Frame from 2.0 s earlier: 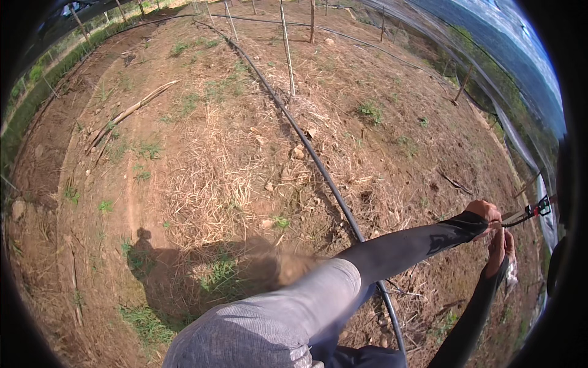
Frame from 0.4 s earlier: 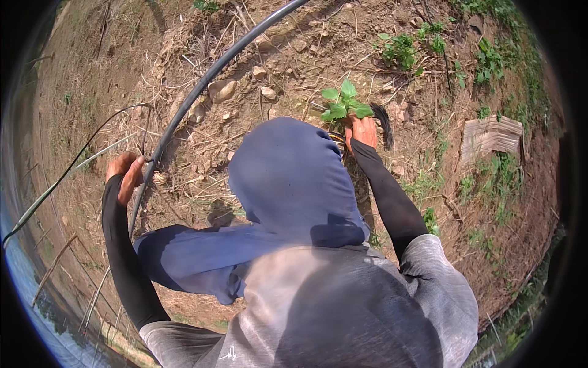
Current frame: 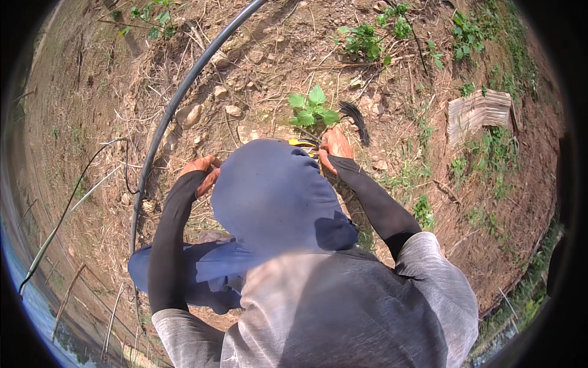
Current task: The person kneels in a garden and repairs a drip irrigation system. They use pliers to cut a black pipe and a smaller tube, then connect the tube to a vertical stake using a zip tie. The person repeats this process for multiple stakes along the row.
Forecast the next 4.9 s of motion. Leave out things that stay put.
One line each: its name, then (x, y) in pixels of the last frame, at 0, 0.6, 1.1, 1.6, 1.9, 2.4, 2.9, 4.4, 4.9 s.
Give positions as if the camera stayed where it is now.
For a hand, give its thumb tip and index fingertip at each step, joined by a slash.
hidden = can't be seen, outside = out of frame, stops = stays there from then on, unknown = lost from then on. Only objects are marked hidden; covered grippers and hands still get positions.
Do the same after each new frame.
yellow-handled pliers: (303, 144) (272, 141) (170, 163) (159, 183) (165, 228) (159, 318) hidden hidden hidden
bundle of black zip ties: (357, 121) (357, 121) (349, 114) (380, 102) (227, 19) outside hidden hidden hidden
red-handled screwdriver: hidden hidden hidden (389, 110) outside hidden hidden hidden hidden
left hand: (222, 168)/(216, 168) (263, 145)/(271, 143) (169, 151)/(171, 150) (161, 180)/(163, 179) (160, 218)/(167, 214) (134, 304)/(144, 308) unknown
right hand: (326, 149)/(327, 140) (296, 148)/(297, 146) (356, 125)/(364, 113) (370, 118)/(380, 112) (224, 30)/(251, 7) unknown

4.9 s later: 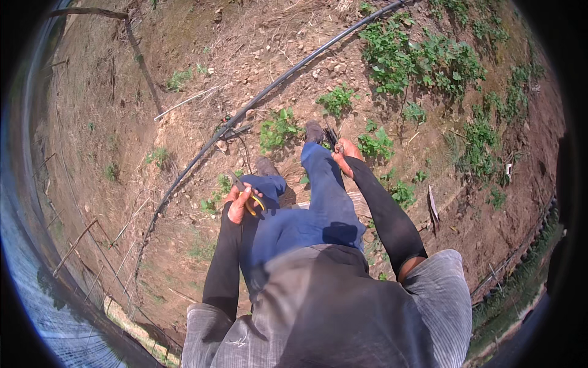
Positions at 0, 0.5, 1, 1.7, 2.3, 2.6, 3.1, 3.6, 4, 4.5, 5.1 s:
yellow-handled pliers: (246, 191) (297, 124) (314, 103) (309, 100) stops
bundle of black zip ties: (333, 139) (350, 102) (361, 83) (350, 82) (350, 82) (350, 82) (350, 82) (350, 82) hidden hidden hidden
red-handled screwdriver: hidden (358, 106) hidden hidden (274, 105) (261, 102) (276, 111) (261, 117) (245, 109) (267, 120) (267, 120)
micro-sprinkler with thin black tube: (230, 131) (230, 131) (230, 131) (230, 131) (230, 131) (230, 131) (231, 121) (208, 129) (228, 131) (221, 133) (229, 143)
long black irrigation pipe: (237, 118) (237, 118) (237, 118) (237, 118) (236, 119) (226, 125) (219, 139) stops
left hand: (247, 189)/(249, 186) (302, 123)/(301, 121) (315, 105)/(313, 98) (228, 119)/(228, 118) (245, 115)/(241, 110) (244, 113)/(238, 110) (223, 118)/(222, 115) (204, 124)/(202, 123) (212, 136)/(211, 131) (216, 143)/(212, 137) (225, 146)/(225, 145)
right hand: (335, 155)/(338, 148) (350, 111)/(352, 107) (364, 90)/(365, 85) (355, 77)/(359, 73) (262, 117)/(254, 114) (250, 113)/(246, 111) (268, 121)/(264, 119) (244, 123)/(242, 117) (236, 123)/(234, 116) (234, 138)/(231, 136) (225, 139)/(223, 137)

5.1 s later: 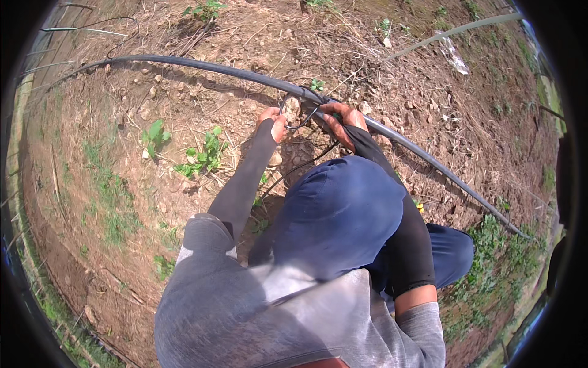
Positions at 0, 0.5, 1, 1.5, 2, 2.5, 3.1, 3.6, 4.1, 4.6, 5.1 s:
red-handled screwdriver: (371, 167) (371, 167) (371, 167) (371, 167) (371, 167) (371, 167) (371, 167) (371, 167) (371, 167) (374, 174) (445, 175)
micro-sprinkler with thin black tube: (303, 120) (357, 61) (484, 87) (504, 46) (507, 56) (519, 66) (391, 74) stops
long black irrigation pipe: (322, 101) (322, 101) (322, 101) (322, 101) (322, 101) (322, 101) (322, 101) (376, 127) (357, 117) (350, 114) (369, 116)
left hand: (285, 112)/(285, 111) (302, 96)/(299, 80) (431, 48)/(428, 32) unknown
right hand: (327, 116)/(324, 108) (435, 67)/(431, 57) unknown

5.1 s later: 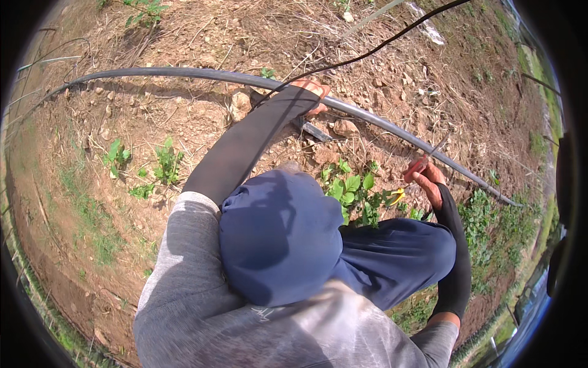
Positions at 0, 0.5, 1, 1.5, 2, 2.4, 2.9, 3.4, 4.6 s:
red-handled screwdriver: (424, 160) (356, 124) (345, 115) (340, 106) (341, 107) (341, 110) (336, 109) (332, 106) (334, 104)
long black irrigation pipe: (331, 101) (331, 102) (330, 106) (332, 108) (333, 108) (338, 110) stops
right hand: (415, 174)/(410, 166) (376, 140)/(375, 128) (357, 126)/(353, 113) (357, 120)/(351, 111) (357, 121)/(354, 115) (352, 121)/(352, 111) (351, 111)/(345, 123) (345, 109)/(341, 116) (347, 108)/(339, 110)

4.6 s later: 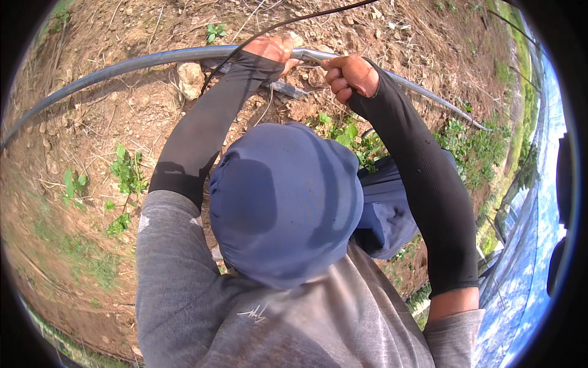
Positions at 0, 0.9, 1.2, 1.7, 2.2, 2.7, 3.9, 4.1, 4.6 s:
yellow-handled pliers: (378, 135) (378, 135) (378, 135) (378, 135) (378, 135) (378, 135) (414, 177) (411, 169) (447, 177)
red-handled screwdriver: (320, 63) (317, 67) (318, 65) (336, 81) (382, 144) (374, 159) stops
micro-sprinkler with thin black tube: (294, 20) (294, 20) (294, 20) (294, 20) (294, 20) (262, 2) (524, 134) (520, 129) (527, 143)
long black irrigation pipe: (305, 55) (304, 55) (305, 56) (307, 57) (275, 47) (313, 49) stops
left hand: (296, 61)/(287, 46) (297, 63)/(286, 47) (298, 63)/(287, 47) (301, 64)/(297, 44) (258, 61)/(253, 45) (180, 138)/(167, 127) (547, 96)/(539, 88) (530, 84)/(525, 91) (517, 113)/(509, 120)
right hand: (329, 61)/(318, 63) (329, 82)/(331, 80) (324, 75)/(325, 69) (336, 85)/(336, 75) (384, 155)/(378, 140) (373, 161)/(374, 155) (422, 184)/(409, 167) (414, 180)/(401, 166) (439, 201)/(439, 169)

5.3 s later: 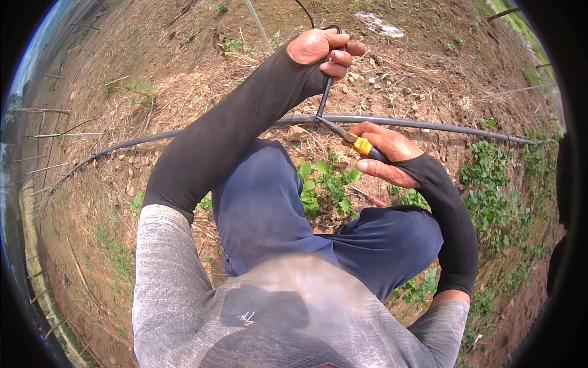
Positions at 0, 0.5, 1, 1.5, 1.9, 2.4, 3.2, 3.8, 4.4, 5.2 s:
yellow-handled pliers: (360, 144) (362, 140) (346, 123) (299, 137) (298, 136) (301, 137) (299, 145) (298, 146) (298, 146) (314, 120)
micro-sprinkler with thin black tube: (334, 31) (336, 58) (295, 77) (271, 85) (268, 83) (272, 84) (278, 89) stops
left hand: (348, 34)/(355, 47) (349, 37)/(364, 55) (267, 118)/(270, 107) (279, 126)/(280, 119) (277, 125)/(281, 118) (277, 127)/(279, 118) (290, 130)/(274, 129) (290, 130)/(272, 132) (289, 133)/(278, 129) (282, 124)/(279, 113)
right hand: (359, 169)/(357, 148) (358, 167)/(364, 142) (349, 146)/(354, 128) (302, 152)/(311, 141) (301, 150)/(310, 140) (306, 149)/(312, 138) (307, 152)/(309, 144) (305, 153)/(309, 145) (307, 147)/(309, 142) (300, 133)/(309, 120)

